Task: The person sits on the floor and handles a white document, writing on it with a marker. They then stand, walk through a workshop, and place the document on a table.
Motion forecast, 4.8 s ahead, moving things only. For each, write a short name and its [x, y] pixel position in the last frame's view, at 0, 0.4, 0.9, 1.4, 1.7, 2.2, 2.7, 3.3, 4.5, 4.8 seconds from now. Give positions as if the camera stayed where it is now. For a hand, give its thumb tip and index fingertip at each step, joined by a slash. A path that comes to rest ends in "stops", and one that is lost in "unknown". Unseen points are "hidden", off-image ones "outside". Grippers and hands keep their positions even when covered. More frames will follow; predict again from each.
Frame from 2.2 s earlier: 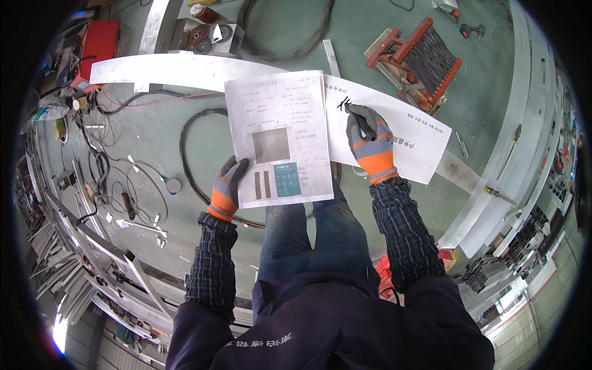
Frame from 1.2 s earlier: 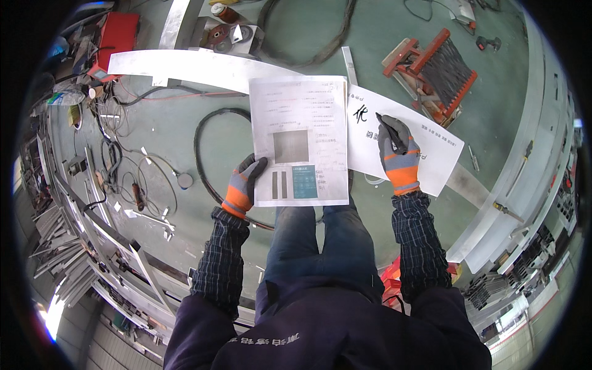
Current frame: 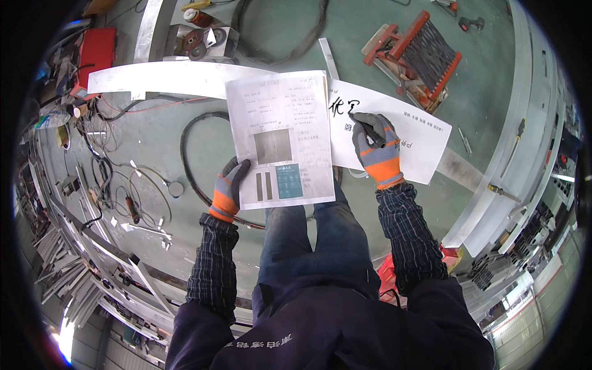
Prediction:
white printed document sheets: [280, 139] [279, 136] [280, 138] [281, 135] [282, 134] [281, 134] [282, 134] [283, 136] [293, 133] [296, 133]
black marker pen: [368, 130] [374, 128] [382, 125] [387, 134] [401, 129] [402, 133] [398, 133] [401, 132] [422, 166] [425, 167]
left hand: [245, 162]/[252, 156] [245, 163]/[251, 156] [245, 162]/[251, 156] [248, 166]/[251, 155] [249, 170]/[251, 157] [247, 172]/[249, 157] [247, 166]/[252, 157] [249, 167]/[252, 157] [257, 158]/[261, 153] [258, 159]/[263, 155]
right hand: [360, 129]/[360, 119] [367, 125]/[367, 115] [374, 124]/[374, 113] [378, 129]/[377, 122] [392, 127]/[393, 116] [392, 127]/[393, 116] [388, 131]/[389, 121] [392, 131]/[392, 122] [418, 165]/[421, 154] [423, 166]/[424, 155]

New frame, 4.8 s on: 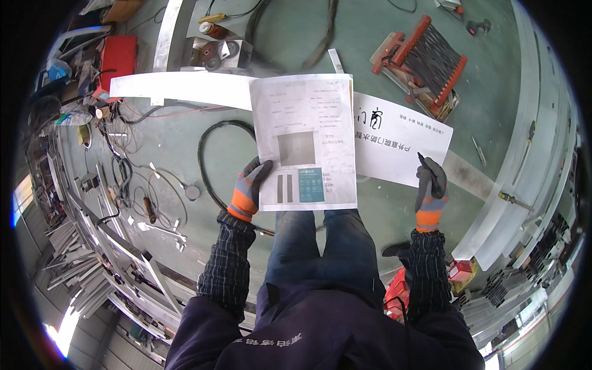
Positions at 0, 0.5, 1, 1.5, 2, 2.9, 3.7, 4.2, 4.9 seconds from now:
white printed document sheets: [304, 141] [308, 142] [311, 144] [309, 144] [309, 143] [307, 142] [307, 148] [288, 128] [287, 141]
black marker pen: [429, 174] [432, 175] [449, 168] [446, 159] [449, 161] [421, 197] [412, 208] [403, 219] [404, 215]
left hand: [268, 163]/[273, 160] [274, 165]/[278, 160] [274, 176]/[278, 164] [270, 169]/[275, 163] [270, 169]/[275, 161] [270, 175]/[275, 167] [271, 180]/[279, 172] [281, 192]/[261, 168] [257, 180]/[263, 172]
right hand: [427, 172]/[429, 162] [428, 174]/[431, 164] [444, 168]/[448, 160] [441, 160]/[444, 149] [443, 159]/[445, 151] [418, 198]/[419, 186] [408, 210]/[409, 197] [398, 220]/[398, 207] [399, 216]/[399, 204]

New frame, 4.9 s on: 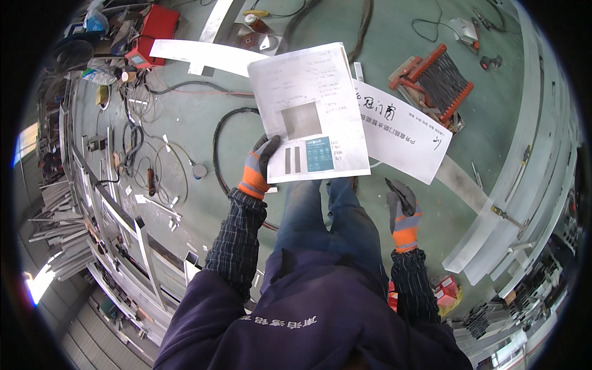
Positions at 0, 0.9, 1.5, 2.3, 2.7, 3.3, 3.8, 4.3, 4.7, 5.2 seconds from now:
white printed document sheets: [308, 112] [313, 115] [312, 116] [315, 118] [315, 120] [316, 120] [313, 121] [303, 125] stops
black marker pen: [400, 196] [399, 196] [397, 194] [398, 196] [398, 196] [398, 196] [406, 182] [411, 165] [412, 167] [414, 169]
left hand: [276, 139]/[281, 135] [280, 141]/[285, 139] [280, 141]/[285, 137] [281, 141]/[287, 138] [282, 142]/[288, 139] [283, 142]/[288, 138] [280, 156]/[282, 144] [272, 151]/[277, 144] stops
right hand: [395, 196]/[396, 186] [394, 196]/[395, 187] [393, 195]/[393, 186] [393, 195]/[394, 186] [393, 195]/[393, 186] [393, 196]/[394, 187] [404, 186]/[404, 173] [407, 165]/[409, 156] stops

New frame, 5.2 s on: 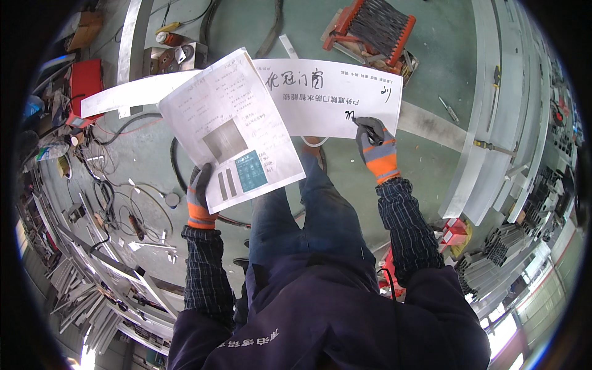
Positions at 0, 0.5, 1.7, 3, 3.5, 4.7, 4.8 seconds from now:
white printed document sheets: [231, 129] [233, 128] [237, 104] [224, 65] [227, 85] [195, 5] [192, 8]
black marker pen: [369, 131] [374, 130] [365, 157] [302, 172] [341, 164] [404, 226] [404, 227]
left hand: [204, 168]/[212, 158] [206, 167]/[213, 157] [237, 163]/[224, 144] [240, 137]/[241, 153] [204, 144]/[210, 128] [134, 108]/[149, 88] [133, 110]/[148, 89]
right hand: [362, 131]/[360, 121] [367, 130]/[366, 120] [363, 159]/[362, 151] [301, 176]/[295, 168] [335, 172]/[334, 165] [412, 214]/[409, 190] [409, 215]/[407, 191]

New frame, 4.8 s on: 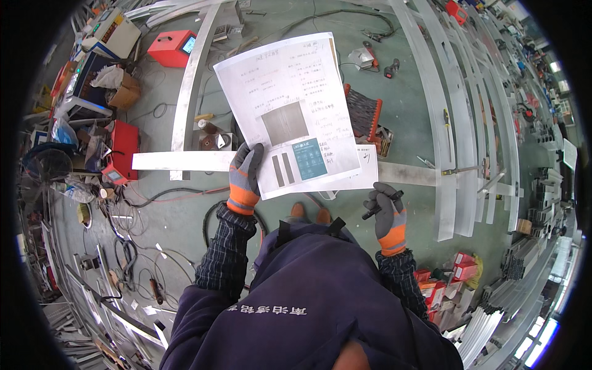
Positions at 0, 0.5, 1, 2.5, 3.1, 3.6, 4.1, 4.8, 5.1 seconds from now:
white printed document sheets: [288, 115] [289, 117] [293, 117] [295, 124] [317, 136] [362, 163] [387, 171] [417, 187] [444, 211]
black marker pen: [382, 205] [379, 209] [376, 212] [371, 210] [371, 212] [399, 235] [411, 242] [445, 254] [462, 270]
left hand: [258, 148]/[264, 143] [258, 149]/[263, 143] [263, 151]/[267, 145] [263, 153]/[269, 148] [276, 170]/[280, 155] [327, 189]/[328, 178] [349, 190]/[360, 181] [390, 194]/[397, 188] [430, 217]/[429, 211]
right hand: [381, 197]/[377, 187] [379, 200]/[374, 190] [375, 201]/[370, 192] [368, 205]/[364, 197] [367, 206]/[363, 203] [396, 228]/[392, 227] [411, 234]/[407, 231] [443, 251]/[443, 246] [461, 271]/[462, 265]

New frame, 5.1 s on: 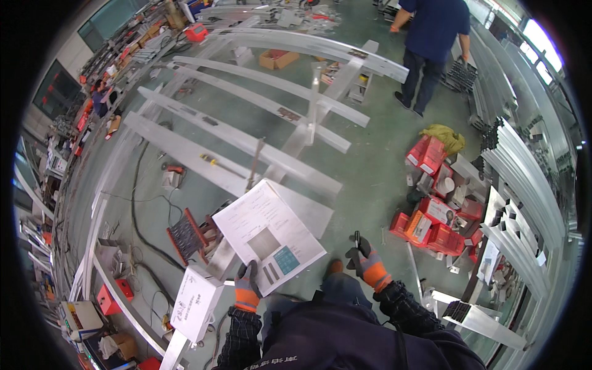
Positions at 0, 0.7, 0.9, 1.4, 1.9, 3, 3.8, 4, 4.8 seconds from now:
white printed document sheets: [268, 237] [363, 140] [382, 110] [390, 76] [415, 62] [385, 33] [342, 23] [342, 24] [325, 18]
black marker pen: [357, 242] [432, 202] [444, 228] [451, 162] [452, 100] [432, 58] [354, 26] [334, 24] [291, 24]
left hand: [253, 268]/[253, 260] [347, 165]/[351, 152] [364, 127]/[367, 119] [384, 92]/[382, 86] [412, 69]/[409, 69] [391, 39]/[389, 39] [352, 23]/[350, 26] [352, 22]/[351, 25] [333, 13]/[333, 17]
right hand: [354, 249]/[353, 238] [432, 209]/[430, 207] [435, 231]/[433, 233] [444, 172]/[443, 172] [454, 102]/[453, 102] [435, 60]/[436, 61] [356, 24]/[357, 26] [334, 23]/[335, 24] [292, 23]/[293, 25]

